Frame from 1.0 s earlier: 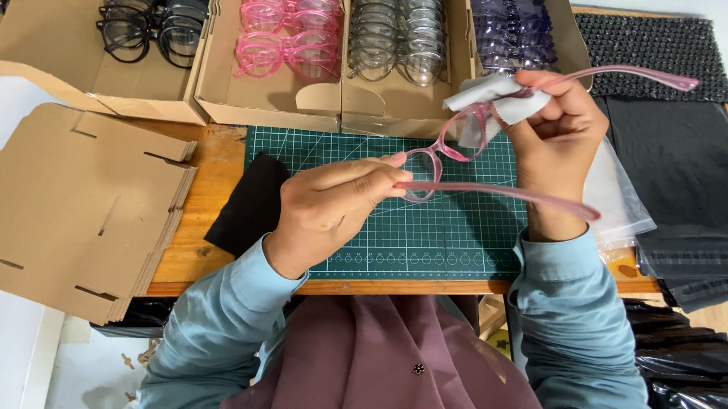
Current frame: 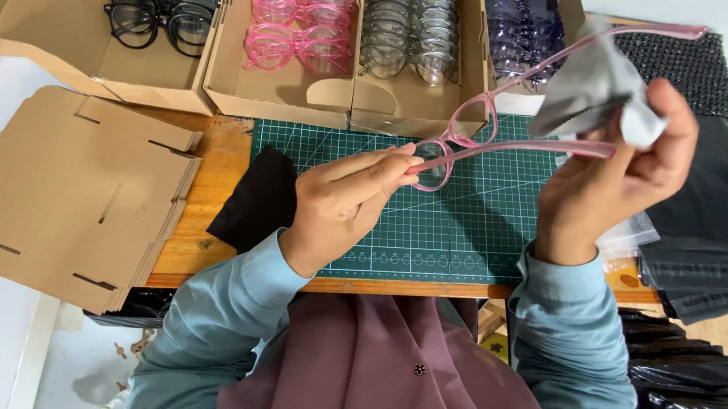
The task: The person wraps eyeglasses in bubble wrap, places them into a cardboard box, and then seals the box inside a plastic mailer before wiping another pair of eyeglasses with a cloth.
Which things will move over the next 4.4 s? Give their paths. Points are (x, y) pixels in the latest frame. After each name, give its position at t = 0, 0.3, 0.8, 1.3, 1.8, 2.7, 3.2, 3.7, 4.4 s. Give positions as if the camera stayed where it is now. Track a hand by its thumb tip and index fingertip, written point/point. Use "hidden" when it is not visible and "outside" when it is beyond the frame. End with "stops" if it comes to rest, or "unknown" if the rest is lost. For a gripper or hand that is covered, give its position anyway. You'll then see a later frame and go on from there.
pink translucent eyeglasses: (448, 137) (463, 141) (455, 150) (448, 145) (452, 135) (447, 201) (455, 197) (535, 166) (510, 150)
light grey cleaning cloth: (594, 93) (418, 171) (530, 183) (560, 173) (441, 187) (458, 212) (432, 198) (570, 143) (550, 185)
left hand: (405, 178)/(408, 159) (420, 192)/(430, 184) (432, 198)/(441, 190) (426, 194)/(434, 179) (419, 194)/(421, 168) (399, 168)/(412, 154) (410, 180)/(417, 168) (424, 198)/(438, 195) (407, 163)/(425, 155)
right hand: (612, 111)/(639, 93) (442, 200)/(457, 161) (533, 193)/(601, 139) (571, 187)/(630, 125) (456, 199)/(467, 176) (527, 206)/(482, 159) (437, 203)/(535, 129) (581, 129)/(713, 102) (575, 148)/(659, 100)

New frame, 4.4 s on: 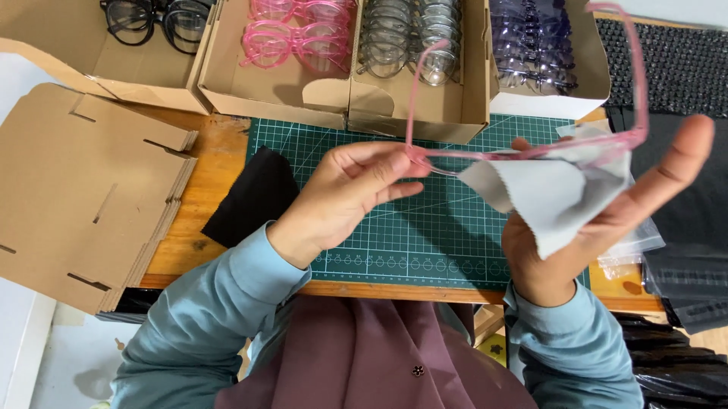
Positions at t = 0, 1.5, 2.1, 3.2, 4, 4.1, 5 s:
pink translucent eyeglasses: (512, 155) (474, 153) (489, 151) (482, 134) (509, 148) (510, 149) (518, 150)
light grey cleaning cloth: (553, 191) (525, 168) (522, 180) (459, 184) (459, 173) (471, 173) (483, 167)
left hand: (404, 166)/(423, 157) (384, 149)/(396, 153) (389, 154)/(399, 154) (379, 149)/(390, 150) (411, 175)/(421, 168) (414, 177)/(426, 170) (416, 179)/(427, 175)
right hand: (579, 153)/(669, 105) (560, 143)/(674, 79) (534, 135)/(698, 66) (457, 183)/(506, 103) (433, 185)/(492, 104) (462, 171)/(515, 100) (473, 162)/(551, 80)

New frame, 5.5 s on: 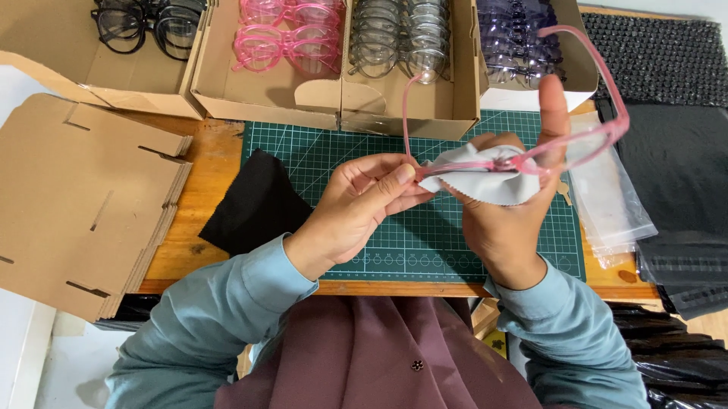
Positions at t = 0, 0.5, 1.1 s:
pink translucent eyeglasses: (518, 161) (509, 161) (457, 170)
light grey cleaning cloth: (482, 176) (464, 181) (459, 180)
left hand: (406, 175)/(419, 165) (404, 175)/(419, 161) (379, 164)/(389, 115)
right hand: (446, 178)/(552, 85) (427, 183)/(507, 103) (444, 168)/(481, 165)

